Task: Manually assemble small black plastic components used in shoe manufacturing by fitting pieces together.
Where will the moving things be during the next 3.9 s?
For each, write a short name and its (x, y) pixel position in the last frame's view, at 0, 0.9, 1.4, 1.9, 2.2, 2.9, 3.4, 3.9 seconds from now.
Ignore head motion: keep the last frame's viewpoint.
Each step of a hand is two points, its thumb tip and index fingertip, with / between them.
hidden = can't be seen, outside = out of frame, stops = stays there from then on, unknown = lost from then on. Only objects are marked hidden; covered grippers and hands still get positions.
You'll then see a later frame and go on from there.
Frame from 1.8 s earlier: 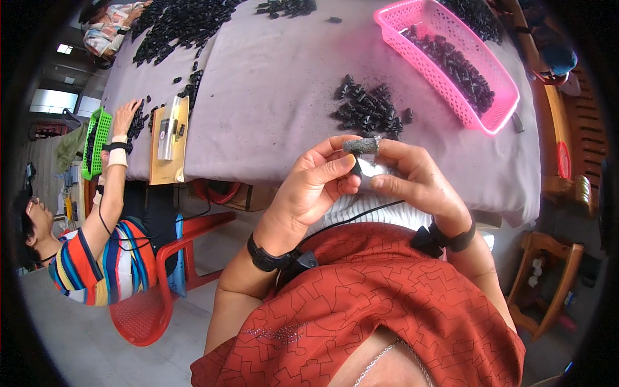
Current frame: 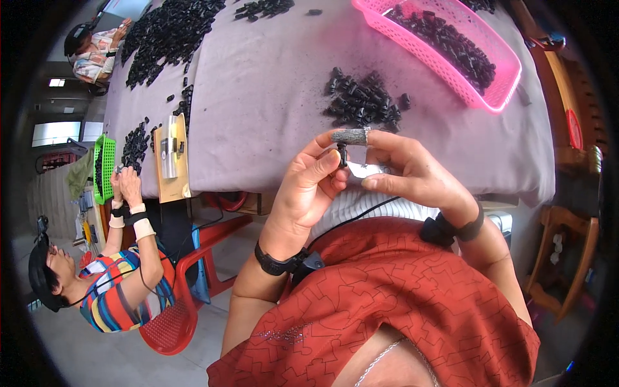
small trimming knife: (367, 171) (370, 162) (368, 166) (372, 160) (370, 161) (395, 144) (409, 133) (440, 111)
small black plastic part: (342, 156) (347, 155) (345, 156) (348, 159) (345, 160) (340, 136) hidden hidden
left hand: (334, 152)/(340, 133) (339, 150)/(347, 135) (338, 150)/(346, 133) (339, 154)/(351, 131) (336, 154)/(350, 131) (334, 132)/(343, 115) (439, 30)/(437, 23) (403, 101)/(397, 91)
right hand: (367, 184)/(347, 141) (367, 171)/(344, 143) (366, 176)/(343, 146) (369, 173)/(347, 148) (366, 174)/(342, 147) (392, 157)/(372, 138) (410, 142)/(402, 136) (439, 113)/(429, 112)

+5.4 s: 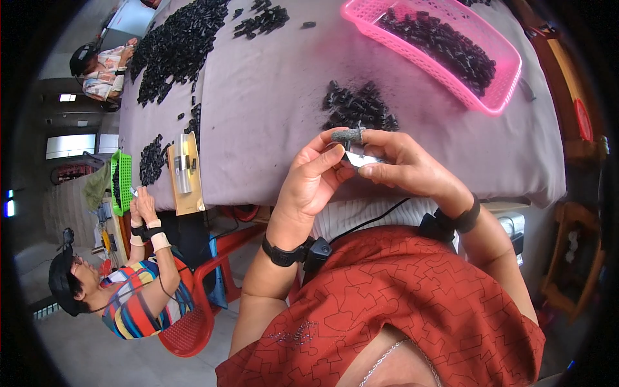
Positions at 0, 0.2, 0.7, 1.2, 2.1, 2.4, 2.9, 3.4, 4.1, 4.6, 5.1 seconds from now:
small trimming knife: (366, 161) (368, 150) (370, 141) (370, 141) (365, 165) (365, 160) (367, 161) (367, 161) (369, 150) (365, 160) (385, 116)
small black plastic part: (345, 157) (349, 150) (323, 146) (323, 141) (346, 155) (346, 153) (347, 153) (347, 152) (351, 155) (345, 152) (372, 54)
left hand: (338, 146)/(343, 129) (339, 148)/(347, 130) (314, 143)/(321, 130) (310, 137)/(323, 126) (338, 146)/(344, 133) (337, 143)/(343, 130) (338, 145)/(344, 130) (339, 144)/(345, 128) (341, 148)/(352, 131) (337, 144)/(346, 127) (362, 53)/(370, 41)
right hand: (364, 169)/(345, 142) (365, 157)/(350, 152) (366, 147)/(367, 154) (366, 147)/(368, 154) (365, 172)/(342, 145) (364, 168)/(343, 143) (365, 167)/(343, 145) (366, 167)/(341, 143) (366, 158)/(351, 150) (364, 167)/(342, 144) (382, 117)/(376, 123)

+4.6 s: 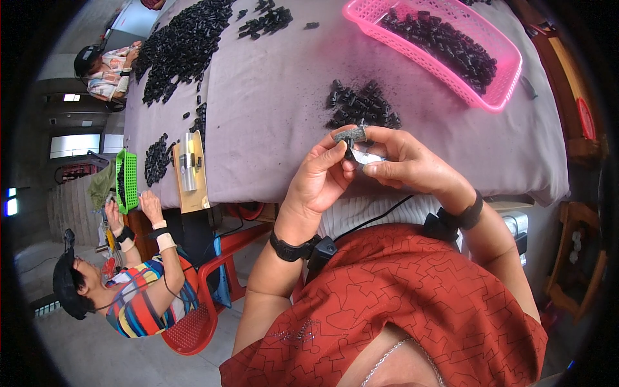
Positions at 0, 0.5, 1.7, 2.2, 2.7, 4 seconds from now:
small trimming knife: (368, 159) (388, 116) (425, 74) (406, 63) (393, 132) (385, 151)
pink plastic basket: (437, 45) (437, 45) (414, 29) (395, 21) (397, 28) (397, 28)
small black plastic part: (349, 151) (375, 54) hidden hidden hidden hidden
small black plastic part: hidden hidden hidden hidden (334, 130) (353, 136)
left hand: (341, 143)/(350, 127) (364, 53)/(372, 42) (341, 132)/(337, 115) (342, 132)/(337, 114) (341, 138)/(340, 118) (343, 133)/(350, 120)
right hand: (368, 165)/(346, 143) (385, 116)/(379, 122) (411, 73)/(410, 60) (396, 66)/(394, 56) (389, 142)/(380, 114) (385, 165)/(368, 123)

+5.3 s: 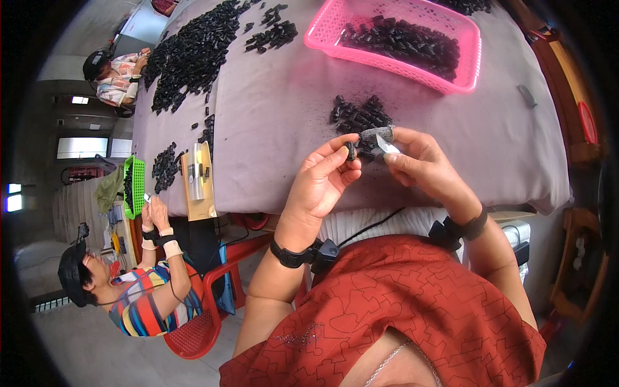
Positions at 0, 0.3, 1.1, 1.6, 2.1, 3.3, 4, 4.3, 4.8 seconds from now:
small trimming knife: (388, 148) (385, 149) (383, 160) (380, 169) (381, 160) (381, 173) (387, 152) (405, 130) (407, 126)
small black plastic part: (351, 151) (345, 152) (349, 152) (360, 160) (364, 162) (362, 165) (361, 151) (372, 47) hidden
left hand: (343, 150)/(353, 136) (336, 148)/(345, 138) (337, 145)/(348, 133) (354, 152)/(361, 136) (357, 157)/(366, 139) (356, 156)/(365, 140) (352, 145)/(363, 130) (355, 48)/(362, 40) (343, 132)/(347, 122)
right hand: (386, 156)/(371, 146) (383, 155)/(373, 149) (382, 167)/(363, 145) (381, 177)/(358, 149) (379, 167)/(364, 159) (380, 182)/(358, 153) (386, 159)/(370, 151) (397, 139)/(386, 119) (404, 124)/(400, 133)

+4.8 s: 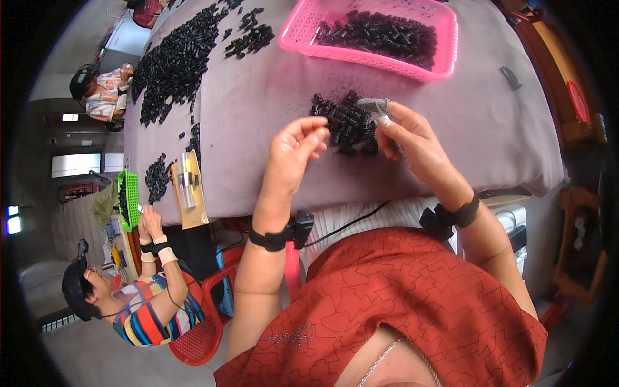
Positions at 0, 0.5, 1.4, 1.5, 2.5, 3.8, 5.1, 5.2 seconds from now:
small trimming knife: (384, 119) (372, 130) (359, 162) (357, 165) (359, 156) (366, 146) (358, 165) (358, 164)
small black plastic part: hidden hidden (336, 148) (336, 149) (343, 157) (329, 154) (343, 159) (344, 158)
left hand: (322, 131)/(325, 121) (347, 154)/(349, 145) (326, 146)/(333, 140) (326, 147)/(333, 141) (330, 153)/(339, 154) (318, 150)/(329, 140) (333, 151)/(339, 139) (334, 152)/(340, 139)
right hand: (381, 118)/(377, 127) (368, 135)/(362, 134) (363, 170)/(346, 139) (361, 171)/(344, 140) (357, 165)/(341, 154) (363, 153)/(353, 148) (357, 170)/(337, 151) (356, 168)/(337, 149)

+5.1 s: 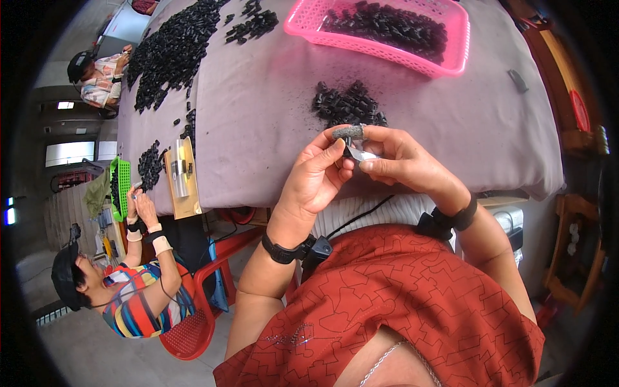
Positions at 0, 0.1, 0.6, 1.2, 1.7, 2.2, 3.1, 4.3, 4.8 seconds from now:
small trimming knife: (364, 156) (364, 155) (364, 156) (367, 147) (367, 146) (404, 104) (396, 108) (368, 154) (367, 155)
small black plastic part: (347, 149) (348, 148) (346, 147) (349, 148) (349, 148) (356, 38) hidden hidden hidden
small black plastic part: hidden hidden hidden hidden hidden hidden (369, 145) (346, 143) (347, 150)
left hand: (338, 141)/(344, 128) (338, 141)/(345, 128) (336, 139)/(345, 123) (340, 142)/(351, 126) (343, 142)/(352, 125) (339, 38)/(346, 29) (369, 148)/(369, 137) (332, 135)/(347, 133) (337, 138)/(345, 137)
right hand: (363, 161)/(342, 140) (362, 159)/(342, 138) (362, 163)/(343, 135) (364, 156)/(345, 135) (364, 155)/(346, 138) (401, 104)/(391, 98) (392, 111)/(383, 104) (364, 163)/(348, 129) (365, 164)/(347, 139)

